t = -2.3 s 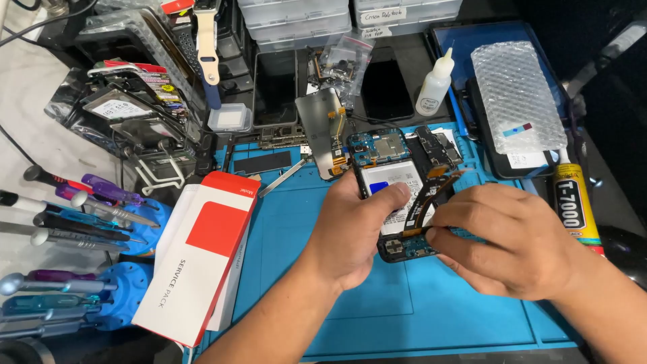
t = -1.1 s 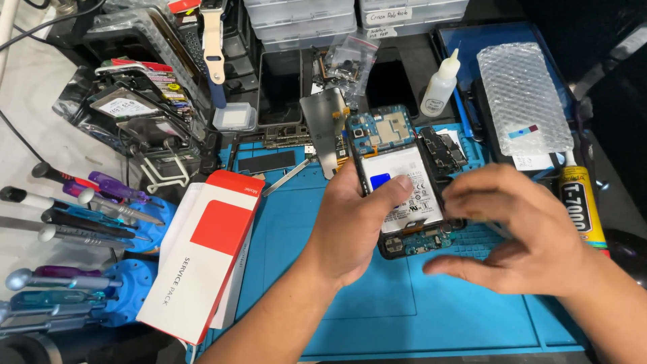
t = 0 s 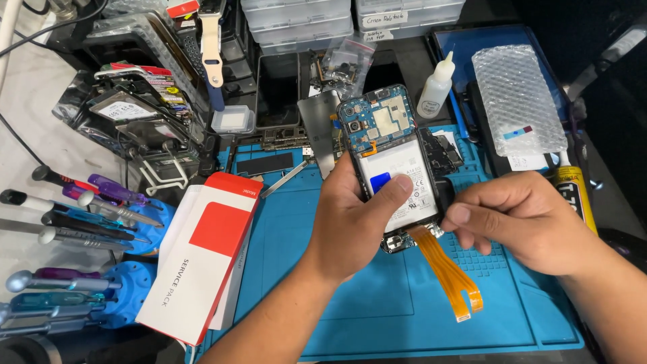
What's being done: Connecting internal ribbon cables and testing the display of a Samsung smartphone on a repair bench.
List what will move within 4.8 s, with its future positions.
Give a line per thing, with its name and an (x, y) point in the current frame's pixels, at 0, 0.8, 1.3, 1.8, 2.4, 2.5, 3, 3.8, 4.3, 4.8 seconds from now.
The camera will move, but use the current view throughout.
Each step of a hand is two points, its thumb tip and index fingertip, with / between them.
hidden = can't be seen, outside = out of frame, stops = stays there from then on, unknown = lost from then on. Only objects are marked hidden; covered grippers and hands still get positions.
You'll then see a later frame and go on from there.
opened smartphone with exposed battery and ribbon cable: (392, 170) (390, 174) (398, 173) (428, 184) (444, 167) (440, 176) (435, 184) (431, 197) stops
left hand: (406, 178)/(400, 142) (400, 176)/(398, 145) (410, 180)/(407, 143) (419, 209)/(435, 164) (451, 235)/(456, 169) (444, 216)/(448, 183) (436, 209)/(438, 198) (425, 192)/(436, 190) (431, 205)/(439, 197) (430, 197)/(435, 201)
right hand: (453, 214)/(443, 228) (438, 222)/(449, 210) (439, 213)/(454, 209) (451, 198)/(448, 195) (466, 185)/(462, 172) (464, 190)/(460, 177) (449, 212)/(454, 185) (444, 229)/(460, 208) stops

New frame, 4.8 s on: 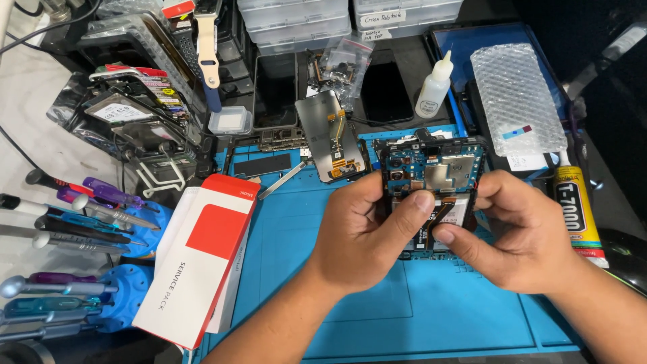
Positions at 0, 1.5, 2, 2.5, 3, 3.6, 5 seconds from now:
opened smartphone with exposed battery and ribbon cable: (432, 199) (435, 205) (431, 208) (432, 209) (453, 229) (469, 258) (452, 229)
left hand: (426, 200)/(432, 203) (427, 214)/(425, 229) (422, 212)/(415, 230) (420, 216)/(414, 232) (441, 244)/(431, 233) (436, 264)/(445, 239) (432, 241)/(429, 243)
right hand: (443, 235)/(457, 210) (442, 244)/(461, 214) (439, 247)/(454, 216) (437, 251)/(456, 221) (450, 257)/(466, 229) (462, 274)/(466, 228) (446, 260)/(465, 234)

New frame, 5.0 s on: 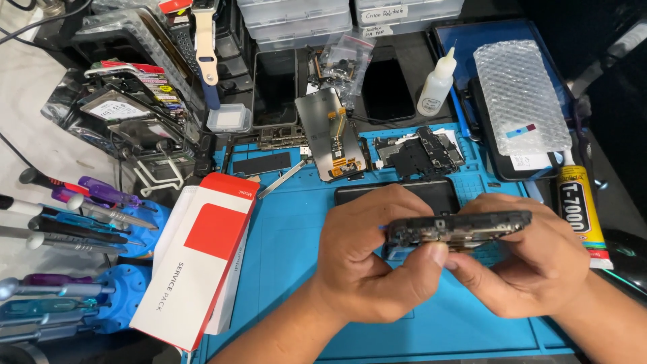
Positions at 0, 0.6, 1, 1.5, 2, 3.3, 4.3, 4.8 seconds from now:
opened smartphone with exposed battery and ribbon cable: (457, 231) (432, 217) (429, 215) (432, 212) (433, 212) (426, 213) (434, 213) (433, 216)
left hand: (437, 244)/(434, 246) (423, 219)/(405, 243) (420, 209)/(413, 226) (419, 211)/(415, 225) (422, 210)/(412, 227) (416, 204)/(416, 221) (426, 221)/(435, 214) (438, 222)/(432, 224)
right hand: (449, 262)/(469, 235) (440, 261)/(466, 237) (438, 258)/(463, 238) (443, 252)/(463, 235) (441, 252)/(476, 237) (438, 254)/(467, 241) (440, 256)/(464, 233) (439, 259)/(464, 234)

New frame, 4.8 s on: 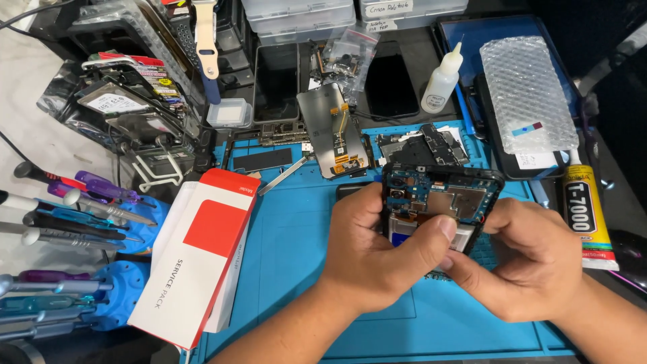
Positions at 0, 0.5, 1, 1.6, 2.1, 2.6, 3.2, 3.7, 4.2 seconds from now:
opened smartphone with exposed battery and ribbon cable: (439, 215) (429, 215) (433, 209) (429, 211) (426, 215) (425, 214) (429, 212) (444, 198) (448, 201)
left hand: (444, 222)/(438, 224) (434, 217)/(433, 209) (434, 213)/(433, 209) (432, 216)/(433, 215) (433, 220)/(422, 229) (430, 215)/(427, 216) (433, 217)/(432, 219) (428, 215)/(449, 181) (435, 203)/(453, 183)
right hand: (443, 259)/(469, 234) (434, 258)/(479, 250) (438, 250)/(460, 229) (434, 253)/(456, 235) (432, 258)/(467, 243) (428, 253)/(470, 246) (433, 254)/(453, 236) (458, 233)/(466, 205) (459, 239)/(471, 210)

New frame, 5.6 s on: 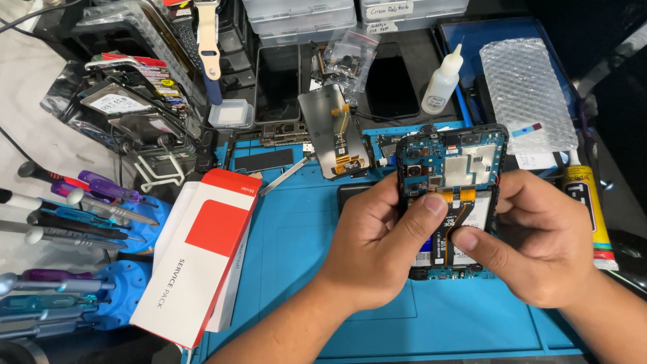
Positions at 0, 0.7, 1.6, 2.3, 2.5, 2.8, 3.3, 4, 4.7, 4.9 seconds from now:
opened smartphone with exposed battery and ribbon cable: (450, 199) (437, 207) (427, 198) (441, 193) (447, 193) (444, 191) (430, 192) (439, 228) (464, 188) (457, 192)
left hand: (436, 199)/(455, 180) (422, 196)/(423, 220) (423, 198)/(434, 184) (466, 232)/(457, 202) (474, 250)/(462, 194) (474, 249)/(464, 194) (431, 193)/(437, 175) (436, 209)/(412, 233) (446, 233)/(452, 201) (433, 236)/(436, 211)
right hand: (463, 237)/(471, 206) (448, 244)/(467, 224) (452, 223)/(447, 205) (458, 208)/(434, 192) (465, 203)/(431, 194) (463, 202)/(430, 184) (442, 218)/(443, 192) (451, 209)/(440, 197) (489, 165)/(478, 160) (493, 161)/(481, 155)

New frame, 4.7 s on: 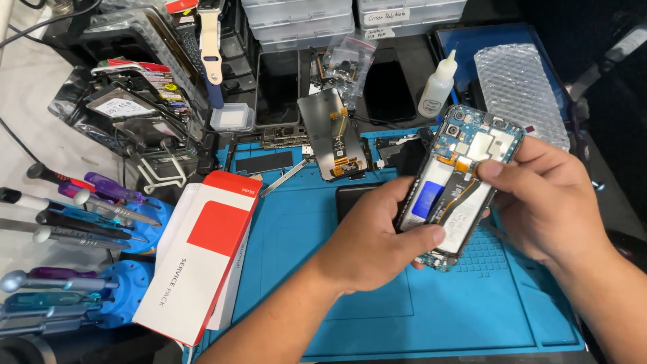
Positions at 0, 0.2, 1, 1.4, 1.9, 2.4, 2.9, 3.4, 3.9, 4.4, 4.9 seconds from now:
opened smartphone with exposed battery and ribbon cable: (457, 187) (450, 191) (435, 289) (413, 295) stops
black phone back cover: (356, 197) (356, 197) (356, 197) (356, 197) (406, 202) (411, 211) (411, 194) (400, 179) (394, 174) (388, 183) (381, 200)
left hand: (441, 231)/(448, 201) (429, 234)/(432, 210) (401, 326)/(418, 277) (401, 327)/(411, 277) (387, 258)/(391, 234) (364, 252)/(377, 189) (368, 241)/(375, 176) (336, 186)/(347, 150) (317, 178)/(326, 158) (310, 192)/(317, 192) (296, 219)/(309, 219)
right hand: (483, 166)/(472, 160) (487, 162)/(475, 156) (461, 190)/(459, 193) (452, 231)/(446, 196) (454, 237)/(449, 238) (458, 247)/(460, 251) (459, 183)/(462, 143) (440, 189)/(441, 136) (441, 187)/(440, 159) (441, 196)/(447, 171) (434, 209)/(432, 185)

